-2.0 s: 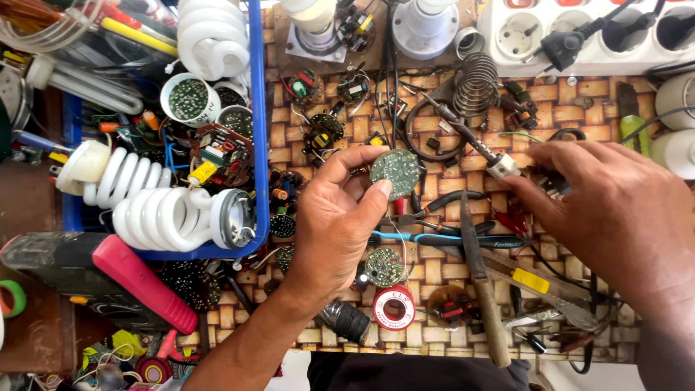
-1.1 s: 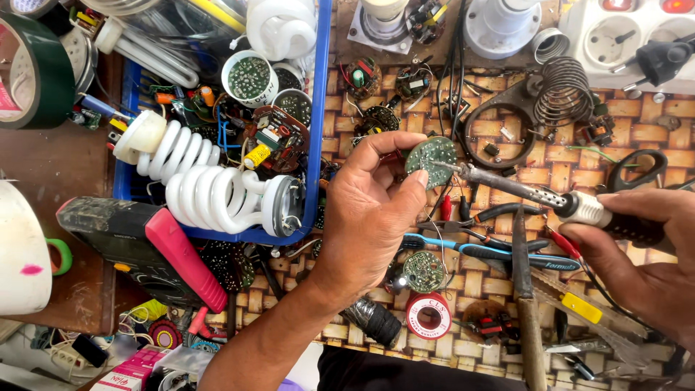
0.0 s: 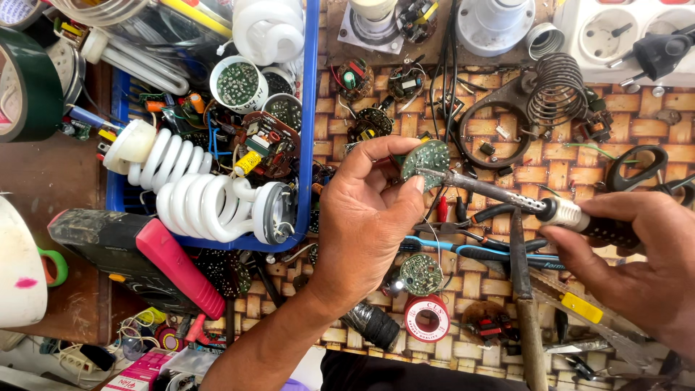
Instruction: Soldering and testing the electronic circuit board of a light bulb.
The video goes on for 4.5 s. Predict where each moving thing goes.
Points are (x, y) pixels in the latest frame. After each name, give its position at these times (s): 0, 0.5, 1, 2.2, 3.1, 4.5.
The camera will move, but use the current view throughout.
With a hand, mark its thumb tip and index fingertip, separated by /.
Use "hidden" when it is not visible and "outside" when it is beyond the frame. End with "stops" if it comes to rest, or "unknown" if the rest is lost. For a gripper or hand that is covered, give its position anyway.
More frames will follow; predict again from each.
right hand: (553, 237)/(589, 200) (543, 235)/(585, 207) (541, 235)/(581, 206) (547, 230)/(585, 206) (541, 228)/(595, 202) (541, 225)/(596, 202)

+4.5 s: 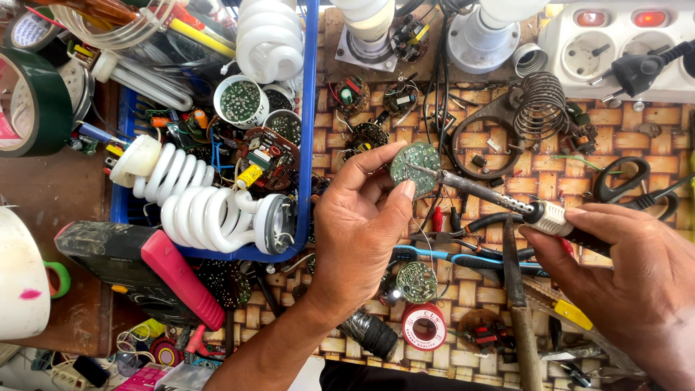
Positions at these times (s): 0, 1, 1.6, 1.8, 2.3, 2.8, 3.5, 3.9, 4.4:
round green circuit board: (416, 169) (416, 169) (416, 170) (417, 171) (427, 178) (471, 208) (480, 214) (492, 213) (487, 208)
soldering iron: (549, 218) (550, 222) (550, 222) (551, 222) (585, 214) (536, 241) (522, 237) (535, 233) (540, 234)
left hand: (410, 186)/(400, 150) (410, 188)/(400, 150) (409, 187)/(401, 150) (411, 187)/(400, 150) (419, 197)/(411, 153) (465, 224)/(457, 185) (475, 236)/(469, 197) (476, 235)/(475, 200) (477, 236)/(472, 186)
right hand: (531, 233)/(581, 211) (535, 237)/(574, 213) (533, 237)/(579, 213) (534, 235)/(582, 211) (558, 232)/(592, 213) (495, 264)/(517, 250) (484, 252)/(507, 252) (492, 248)/(510, 246) (494, 249)/(509, 249)

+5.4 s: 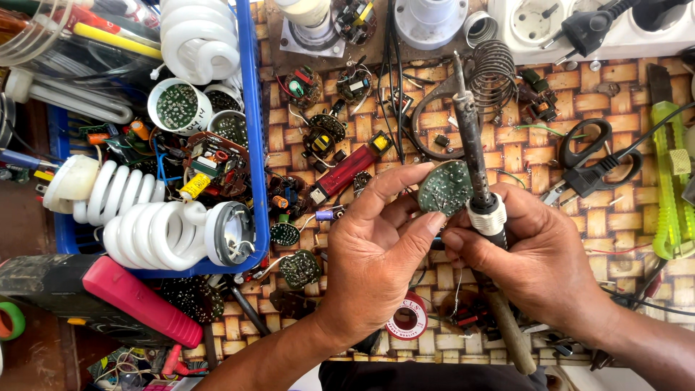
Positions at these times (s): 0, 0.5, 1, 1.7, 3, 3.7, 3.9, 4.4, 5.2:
round green circuit board: (445, 189) (444, 194) (443, 193) (426, 190) (400, 180) (399, 177) stops
soldering iron: (486, 214) (484, 217) (482, 216) (533, 201) (553, 195) (544, 194) stops
left hand: (439, 219)/(428, 172) (439, 220)/(428, 177) (441, 220)/(428, 175) (420, 212)/(412, 170) (393, 199)/(393, 160) (392, 196)/(392, 155) (391, 193)/(390, 154) (393, 195)/(393, 152) (387, 195)/(387, 148)
right hand: (450, 239)/(461, 231) (448, 244)/(458, 233) (445, 243)/(455, 230) (488, 235)/(494, 203) (526, 214)/(551, 177) (514, 208)/(538, 178) stops

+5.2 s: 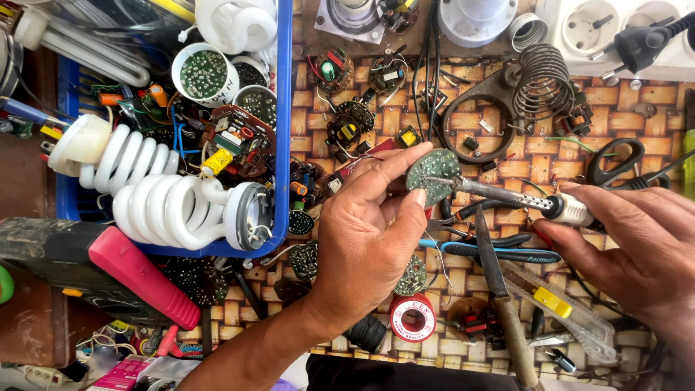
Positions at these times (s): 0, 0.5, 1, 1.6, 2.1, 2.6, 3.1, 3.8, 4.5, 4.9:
round green circuit board: (432, 177) (431, 170) (430, 171) (430, 171) (430, 171) (431, 171) (431, 171) (424, 165) (430, 163) (470, 184)
soldering iron: (570, 210) (571, 208) (571, 208) (573, 207) (573, 208) (576, 209) (577, 209) (610, 196) (596, 182) (690, 375)
left hand: (421, 196)/(427, 147) (417, 190)/(421, 143) (417, 190)/(422, 141) (418, 189)/(422, 143) (417, 189)/(424, 143) (418, 189)/(425, 143) (418, 189)/(425, 143) (415, 184)/(414, 138) (415, 176)/(423, 137) (446, 185)/(476, 156)
right hand: (537, 221)/(567, 190) (532, 221)/(568, 187) (532, 220)/(574, 188) (531, 219)/(577, 191) (531, 220)/(578, 194) (535, 218)/(583, 193) (535, 218)/(582, 194) (566, 209)/(606, 182) (540, 170)/(580, 151) (522, 192)/(522, 169)

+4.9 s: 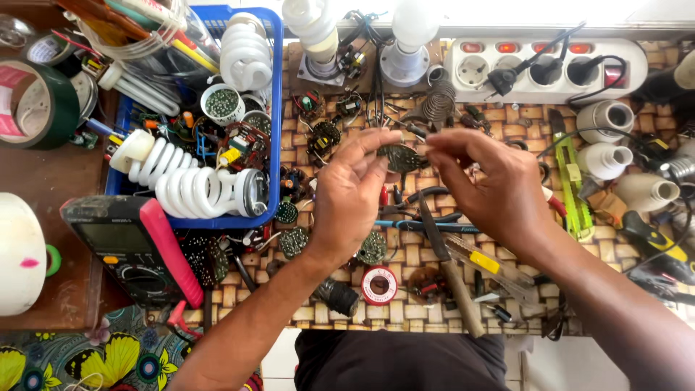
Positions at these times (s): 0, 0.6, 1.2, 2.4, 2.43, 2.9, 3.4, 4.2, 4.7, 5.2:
round green circuit board: (400, 159) (370, 148) (360, 150) (350, 140) (348, 138) (354, 138) (367, 149) (372, 162) (363, 165) (370, 166)
red alligator clip lead: (383, 197) (383, 197) hidden (383, 174) (385, 171) (405, 154) (415, 149) (417, 150) (404, 157) (399, 165)
left hand: (386, 162)/(400, 138) (363, 148)/(357, 128) (338, 139)/(352, 119) (340, 133)/(343, 127) (340, 133)/(343, 125) (352, 136)/(346, 113) (371, 153)/(361, 131) (373, 157)/(379, 143) (369, 160)/(375, 151) (374, 159)/(383, 151)
right hand: (429, 158)/(428, 144) (402, 162)/(397, 157) (399, 214)/(376, 196) (392, 184)/(380, 171) (391, 182)/(382, 168) (402, 160)/(405, 147) (413, 155)/(418, 140) (413, 159)/(413, 148) (398, 158)/(400, 149) (406, 162)/(403, 159)

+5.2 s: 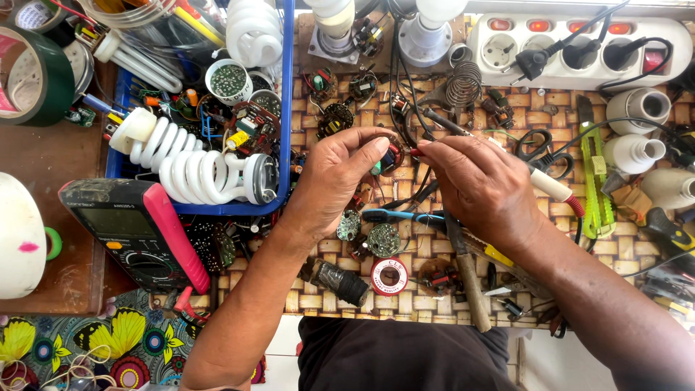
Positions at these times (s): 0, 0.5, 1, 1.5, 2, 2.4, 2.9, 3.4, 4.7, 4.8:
round green circuit board: (386, 153) (385, 156) (377, 150) (387, 163) (385, 163) (389, 167) (389, 167) (387, 169) (381, 164) (383, 165)
red alligator clip lead: (417, 153) (413, 154) (408, 150) (417, 163) (413, 165) stops
black alligator clip lead: hidden hidden (462, 142) (435, 127) (415, 152) (414, 155) (412, 154) (408, 156) (419, 152) (420, 153)
left hand: (391, 147)/(400, 137) (393, 149)/(398, 139) (381, 142)/(387, 129) (385, 151)/(402, 143) (387, 145)/(400, 149) (392, 149)/(406, 151) (392, 147)/(406, 154) (391, 148)/(405, 158) (385, 143)/(398, 153) (387, 143)/(401, 151)
right hand: (426, 150)/(422, 147) (428, 153)/(420, 150) (451, 151)/(447, 126) (443, 139)/(437, 109) (420, 155)/(419, 144) (434, 151)/(418, 147) (436, 152)/(419, 149) (435, 154)/(412, 150) (418, 157)/(421, 144) (420, 155)/(422, 145)

